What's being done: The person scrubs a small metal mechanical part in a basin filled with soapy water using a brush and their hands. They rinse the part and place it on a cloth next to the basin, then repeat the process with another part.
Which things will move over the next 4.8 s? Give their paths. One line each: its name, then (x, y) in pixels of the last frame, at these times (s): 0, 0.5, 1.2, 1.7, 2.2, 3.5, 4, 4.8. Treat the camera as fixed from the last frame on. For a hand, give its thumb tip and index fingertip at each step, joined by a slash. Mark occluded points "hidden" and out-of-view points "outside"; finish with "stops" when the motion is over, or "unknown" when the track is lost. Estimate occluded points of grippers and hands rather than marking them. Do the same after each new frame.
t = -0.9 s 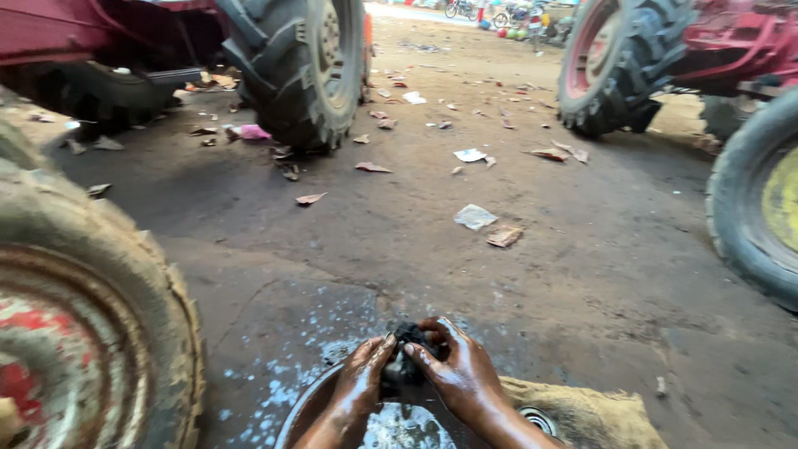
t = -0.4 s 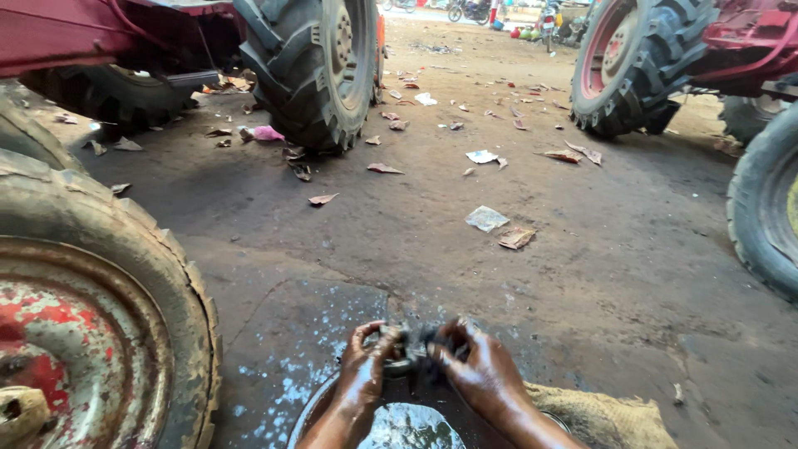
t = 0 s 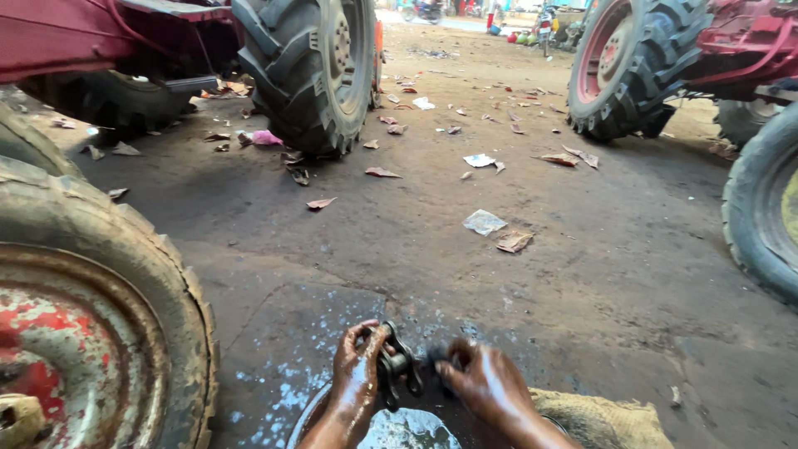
dark metal linkage part: (397, 363) (397, 372) (398, 353) (391, 358) (405, 396) (429, 423) (408, 427) (390, 395)
black scrubbing rag: (439, 359) (414, 373) (429, 369) (432, 389) (392, 360) (418, 349) (408, 376) hidden
left hand: (384, 331)/(380, 326) (399, 336)/(390, 319) (385, 317)/(382, 304) (381, 326)/(378, 317) (396, 341)/(400, 329) (418, 346)/(438, 353) (416, 343)/(428, 340) (383, 353)/(379, 344)
right hand: (435, 370)/(446, 356) (421, 387)/(424, 365) (435, 368)/(442, 351) (434, 380)/(433, 371) (411, 362)/(402, 325) (381, 343)/(380, 331) (393, 372)/(395, 351) (447, 338)/(455, 386)

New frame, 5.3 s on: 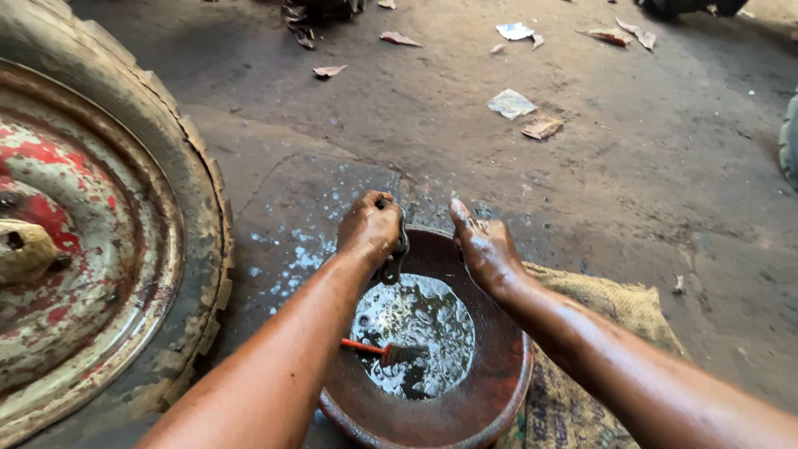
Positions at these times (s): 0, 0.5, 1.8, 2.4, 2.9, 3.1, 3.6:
dark metal linkage part: (398, 252) (398, 249) (410, 250) (430, 250) (411, 257) (410, 257) (408, 266)
black scrubbing rag: hidden hidden (453, 232) (470, 199) (481, 257) (464, 253) (421, 234)
left hand: (394, 206)/(390, 199) (397, 207)/(392, 201) (406, 202)/(412, 211) (425, 210)/(434, 227) (413, 211)/(414, 229) (414, 208)/(420, 231) (413, 202)/(422, 221)
right hand: (455, 205)/(463, 249) (454, 207)/(462, 250) (449, 218)/(450, 204) (482, 198)/(475, 185) (478, 254)/(486, 261) (471, 243)/(479, 251) (436, 246)/(440, 231)

